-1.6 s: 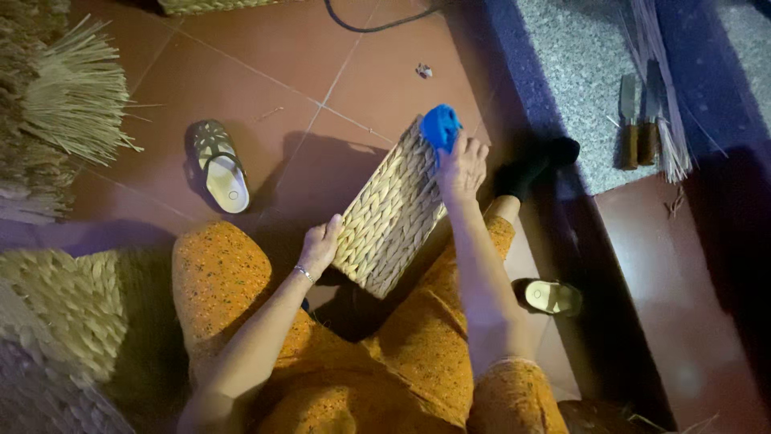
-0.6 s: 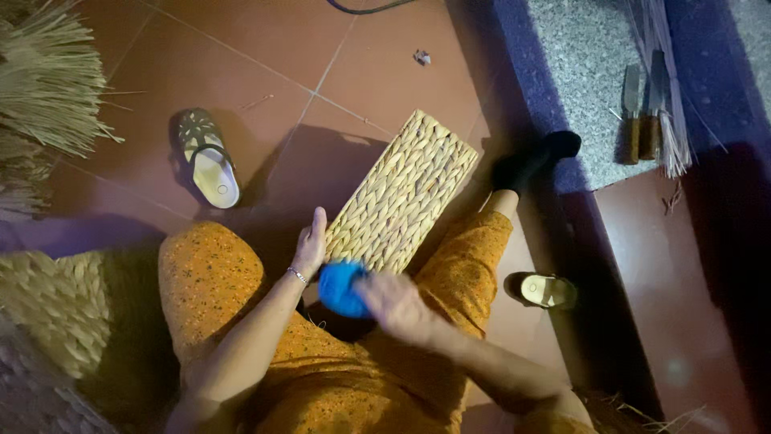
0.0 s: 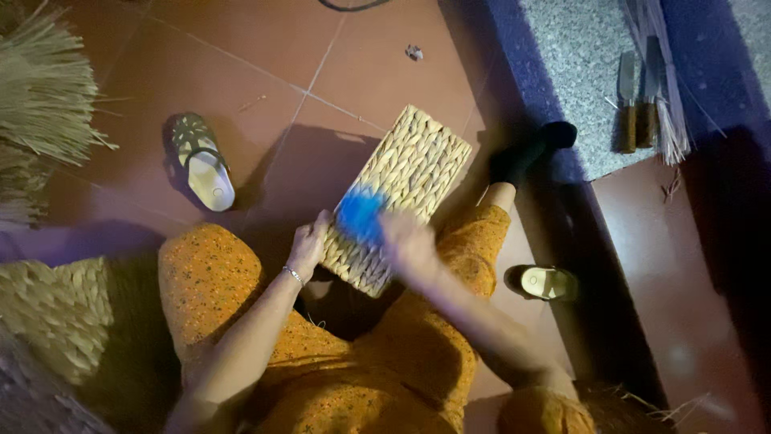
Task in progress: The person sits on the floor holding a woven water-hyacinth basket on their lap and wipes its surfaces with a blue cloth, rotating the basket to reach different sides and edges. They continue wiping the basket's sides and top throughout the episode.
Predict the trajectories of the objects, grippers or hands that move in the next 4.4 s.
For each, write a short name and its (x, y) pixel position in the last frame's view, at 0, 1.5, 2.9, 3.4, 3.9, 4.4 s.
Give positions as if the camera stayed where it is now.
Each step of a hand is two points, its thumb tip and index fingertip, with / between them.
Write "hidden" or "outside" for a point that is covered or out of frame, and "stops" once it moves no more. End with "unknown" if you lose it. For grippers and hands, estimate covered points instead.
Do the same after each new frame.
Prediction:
blue cloth: (361, 215) (519, 178) (383, 225) (437, 108) (411, 226) (515, 183)
woven water-hyacinth basket: (395, 199) (401, 210) (406, 185) (395, 205) (397, 194) (386, 160)
left hand: (326, 211)/(337, 228) (394, 148)/(387, 159) (354, 180)/(368, 209) (365, 184)/(370, 206) (371, 194)/(380, 204) (325, 172)/(353, 180)
right hand: (400, 223)/(390, 215) (520, 174)/(522, 171) (396, 253)/(404, 218) (431, 136)/(459, 111) (422, 242)/(433, 218) (520, 178)/(513, 167)

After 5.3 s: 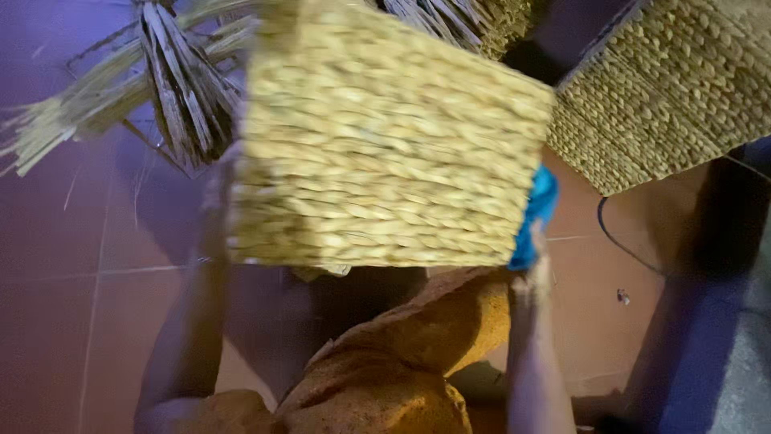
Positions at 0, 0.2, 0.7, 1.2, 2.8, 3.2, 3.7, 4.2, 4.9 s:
blue cloth: (535, 215) (465, 204) (438, 184) (495, 193) (612, 292) (614, 286) (613, 276) (623, 282) (651, 304)
woven water-hyacinth basket: (385, 145) (292, 171) (269, 169) (272, 159) hidden hidden hidden hidden hidden
woven water-hyacinth basket: (705, 66) (705, 66) (705, 66) (705, 66) (701, 83) (692, 84) (702, 139) (643, 167) (593, 224)
left hand: (223, 159)/(266, 159) (189, 173)/(228, 171) (211, 166)/(229, 165) (286, 138)/(278, 124) (677, 73)/(718, 40) (661, 120)/(681, 96) (628, 185)/(655, 166) (602, 141)/(583, 94) (545, 199)/(527, 163)
right hand: (536, 223)/(513, 210) (469, 206)/(452, 194) (448, 192)/(437, 184) (516, 190)/(495, 185) (651, 297)/(615, 287) (651, 287)/(615, 277) (635, 279)/(606, 273) (647, 287)/(618, 278) (660, 306)/(656, 305)

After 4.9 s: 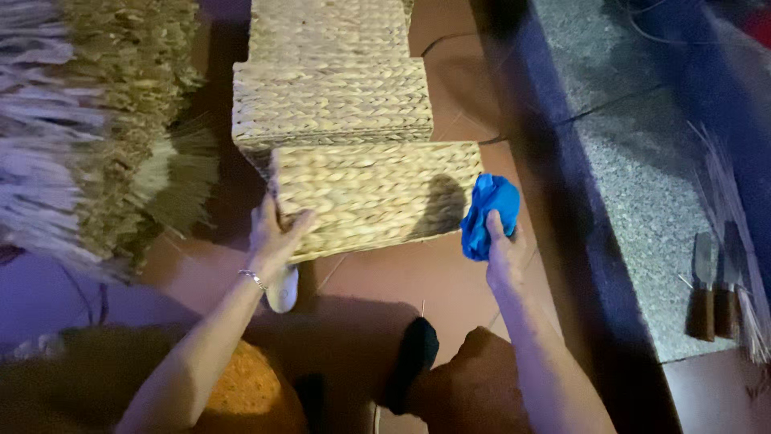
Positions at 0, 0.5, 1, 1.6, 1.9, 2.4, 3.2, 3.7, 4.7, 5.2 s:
blue cloth: (489, 215) (447, 229) (362, 323) (378, 395) (492, 294) (391, 320) (386, 346) (530, 280) (488, 259) (499, 249)
woven water-hyacinth basket: (376, 199) (381, 261) (392, 286) (425, 313) (428, 373) (431, 339) (438, 340) (431, 344) (431, 322) (432, 329)
left hand: (315, 218)/(273, 192) (361, 326)/(324, 301) (329, 346)/(319, 342) (351, 321)/(338, 344) (351, 314)/(329, 338) (343, 271)/(320, 289) (333, 263)/(328, 284) (350, 259)/(345, 272) (338, 239)/(344, 248) (342, 250)/(342, 255)
right hand: (495, 214)/(495, 208) (445, 238)/(461, 220) (377, 342)/(364, 316) (396, 418)/(394, 383) (478, 310)/(496, 293) (420, 338)/(418, 332) (410, 366)/(420, 343) (515, 285)/(545, 273) (477, 284)/(502, 256) (506, 265)/(524, 245)

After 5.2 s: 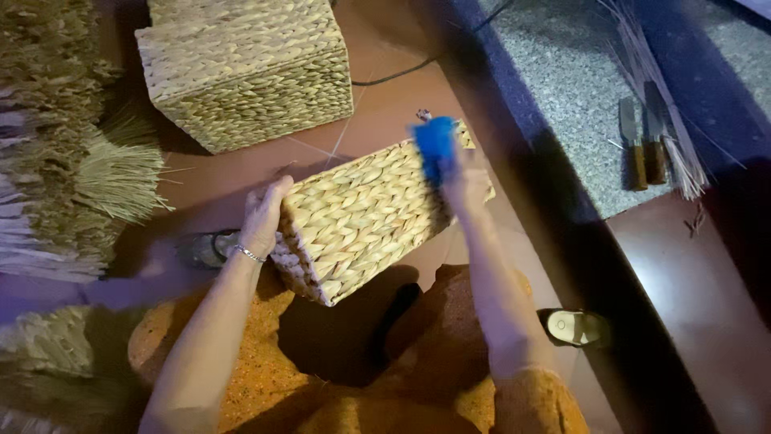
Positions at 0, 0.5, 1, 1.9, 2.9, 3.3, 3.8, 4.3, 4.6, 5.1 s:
blue cloth: (435, 148) (325, 236) (426, 177) (351, 205) (430, 155) (351, 220) (346, 213) (406, 183) (394, 193) (442, 202)
woven water-hyacinth basket: (373, 215) (380, 197) (373, 202) (377, 200) (374, 203) (378, 198) (375, 196) (367, 195) (375, 196) (353, 214)
left hand: (287, 180)/(291, 188) (282, 171)/(288, 176) (290, 170)/(293, 177) (289, 179)/(292, 185) (290, 177)/(293, 182) (287, 170)/(293, 175) (284, 169)/(291, 172) (288, 172)/(288, 171) (303, 164)/(293, 180) (393, 117)/(378, 115)
right hand: (445, 162)/(454, 137) (365, 256)/(350, 226) (423, 203)/(441, 171) (374, 221)/(382, 187) (438, 178)/(464, 143) (376, 245)/(366, 217) (370, 234)/(368, 213) (416, 216)/(409, 193) (411, 219)/(403, 196) (437, 243)/(470, 208)

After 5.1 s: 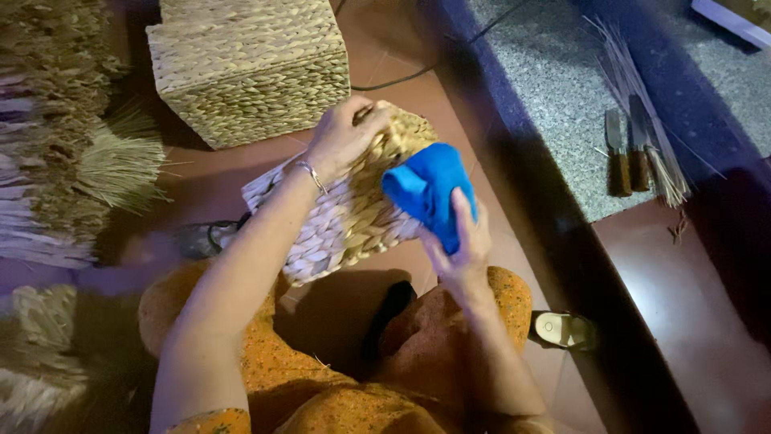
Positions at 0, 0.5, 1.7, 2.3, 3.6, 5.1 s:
blue cloth: (431, 190) (520, 150) (478, 137) (469, 173) (451, 186) (449, 167)
woven water-hyacinth basket: (347, 203) (414, 182) (416, 202) (416, 199) stops
left hand: (387, 110)/(373, 110) (346, 191)/(339, 191) (359, 179)/(349, 198) (349, 168)/(363, 191) (354, 175)/(350, 194) (352, 173)/(352, 190)
right hand: (425, 231)/(457, 195) (493, 185)/(524, 148) (484, 162)/(493, 133) (468, 199)/(472, 175) (453, 206)/(453, 186) (454, 200)/(453, 167)

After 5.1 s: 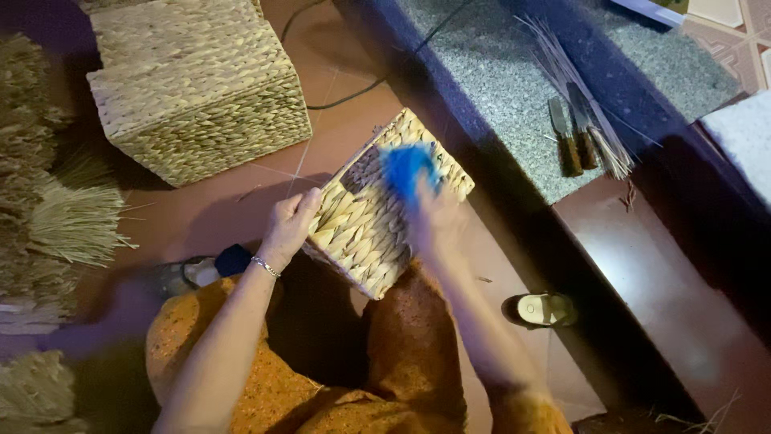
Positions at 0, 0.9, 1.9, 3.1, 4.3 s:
blue cloth: (410, 174) (366, 280) (360, 278) (363, 278) (404, 159)
woven water-hyacinth basket: (383, 205) (387, 192) (384, 186) (379, 187) (384, 205)
left hand: (318, 192)/(321, 209) (316, 190)/(315, 180) (428, 167)/(427, 165) (439, 172)/(439, 167) (326, 194)/(319, 216)
right hand: (419, 204)/(414, 173) (394, 307)/(374, 281) (374, 309)/(367, 276) (379, 306)/(369, 274) (418, 184)/(414, 166)

